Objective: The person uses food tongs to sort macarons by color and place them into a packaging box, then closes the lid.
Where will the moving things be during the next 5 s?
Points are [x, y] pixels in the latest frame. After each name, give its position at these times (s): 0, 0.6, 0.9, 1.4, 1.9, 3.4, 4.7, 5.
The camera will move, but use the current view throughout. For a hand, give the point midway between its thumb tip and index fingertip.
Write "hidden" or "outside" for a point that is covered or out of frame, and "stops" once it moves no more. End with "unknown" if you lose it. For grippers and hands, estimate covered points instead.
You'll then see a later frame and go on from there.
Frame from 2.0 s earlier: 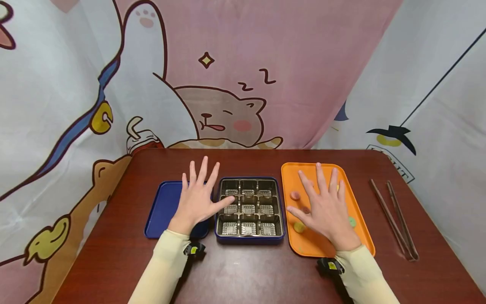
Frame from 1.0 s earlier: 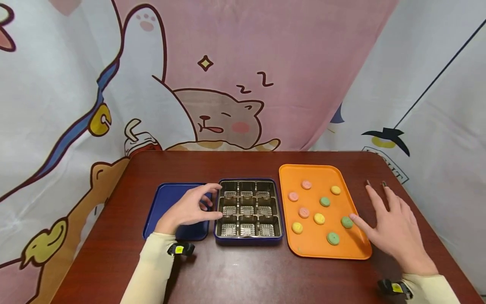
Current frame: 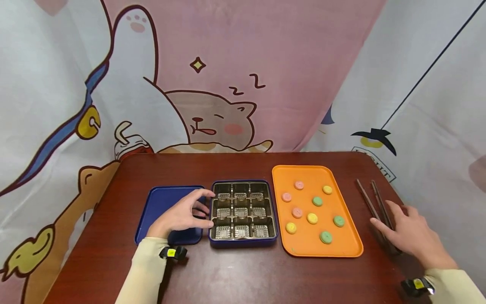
metal food tongs: [380, 215] [379, 215] [378, 214] [375, 214] [376, 212] [345, 210] [346, 210] [340, 207]
right hand: [390, 211] [381, 219] [384, 218] [391, 223] [396, 222] [367, 219] [365, 222] [362, 218]

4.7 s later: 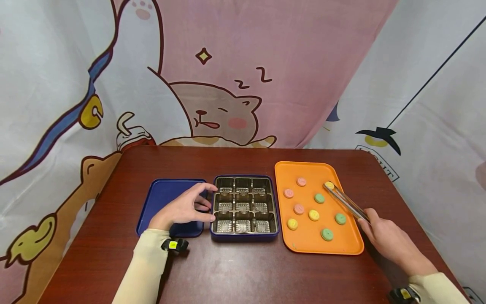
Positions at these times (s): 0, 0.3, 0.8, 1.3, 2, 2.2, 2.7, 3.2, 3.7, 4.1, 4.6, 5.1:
metal food tongs: [355, 209] [351, 206] [336, 205] [311, 208] [272, 223] [264, 228] [257, 230] [261, 229] [275, 218] [293, 212] [316, 206] [336, 216]
yellow macaron: [329, 185] [324, 182] [308, 181] [280, 186] [239, 207] [232, 214] [222, 226] stops
right hand: [367, 221] [364, 217] [349, 217] [327, 221] [292, 233] [286, 237] [282, 242] [286, 240] [298, 231] [313, 226] [333, 222] [355, 231]

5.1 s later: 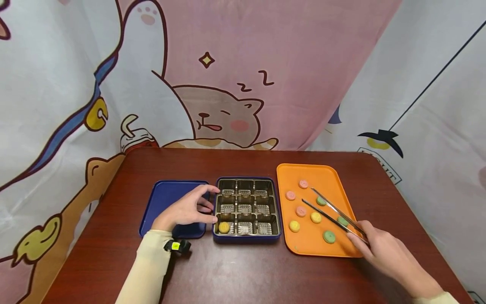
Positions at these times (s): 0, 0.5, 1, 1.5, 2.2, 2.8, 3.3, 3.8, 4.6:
metal food tongs: [338, 218] [345, 229] [347, 232] [347, 232] [346, 231] [344, 230] [343, 227] [334, 224] [310, 219]
yellow macaron: [316, 217] [316, 217] [316, 217] [316, 217] [316, 215] [314, 212] [312, 209] [302, 206] [276, 203]
right hand: [357, 233] [366, 244] [368, 249] [368, 248] [365, 247] [362, 246] [361, 243] [352, 238] [328, 230]

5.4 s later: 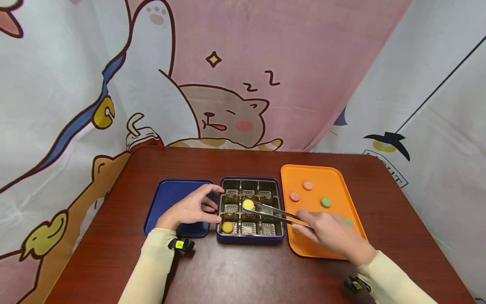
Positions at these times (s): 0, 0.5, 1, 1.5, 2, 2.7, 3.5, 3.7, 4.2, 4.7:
metal food tongs: [281, 215] [265, 211] [263, 210] [266, 212] [277, 212] [297, 215] [322, 227] [325, 229] [329, 235] [329, 240]
yellow macaron: [248, 204] [233, 202] [231, 208] stops
right hand: [301, 225] [287, 221] [287, 221] [288, 223] [297, 225] [315, 225] [343, 242] [347, 245] [352, 254] [352, 258]

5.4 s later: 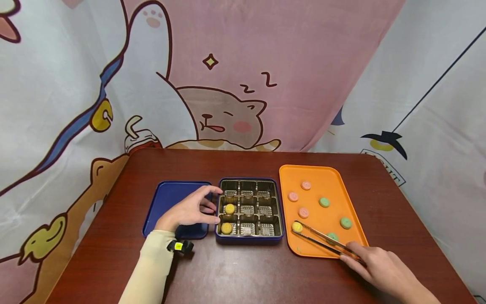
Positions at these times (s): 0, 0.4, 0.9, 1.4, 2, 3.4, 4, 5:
metal food tongs: [327, 241] [327, 241] [327, 241] [327, 242] [328, 238] [312, 220] [293, 210] [263, 199]
yellow macaron: [297, 227] [296, 226] [297, 227] [296, 227] [297, 221] [279, 202] [260, 194] [234, 188]
right hand: [349, 257] [348, 257] [348, 258] [347, 259] [351, 257] [329, 234] [310, 222] [284, 211]

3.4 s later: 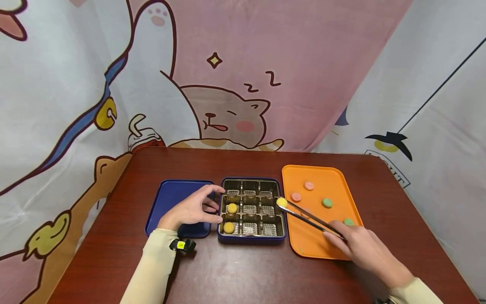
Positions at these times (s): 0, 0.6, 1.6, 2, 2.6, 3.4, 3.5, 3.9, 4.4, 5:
metal food tongs: [315, 220] [295, 210] [266, 199] [264, 195] [265, 197] [279, 195] [282, 194] [297, 197] [316, 201] [329, 211]
yellow macaron: [282, 203] [263, 194] [236, 187] [231, 193] stops
right hand: [332, 235] [313, 223] [287, 211] [284, 207] [285, 209] [297, 208] [300, 208] [316, 213] [333, 216] [347, 227]

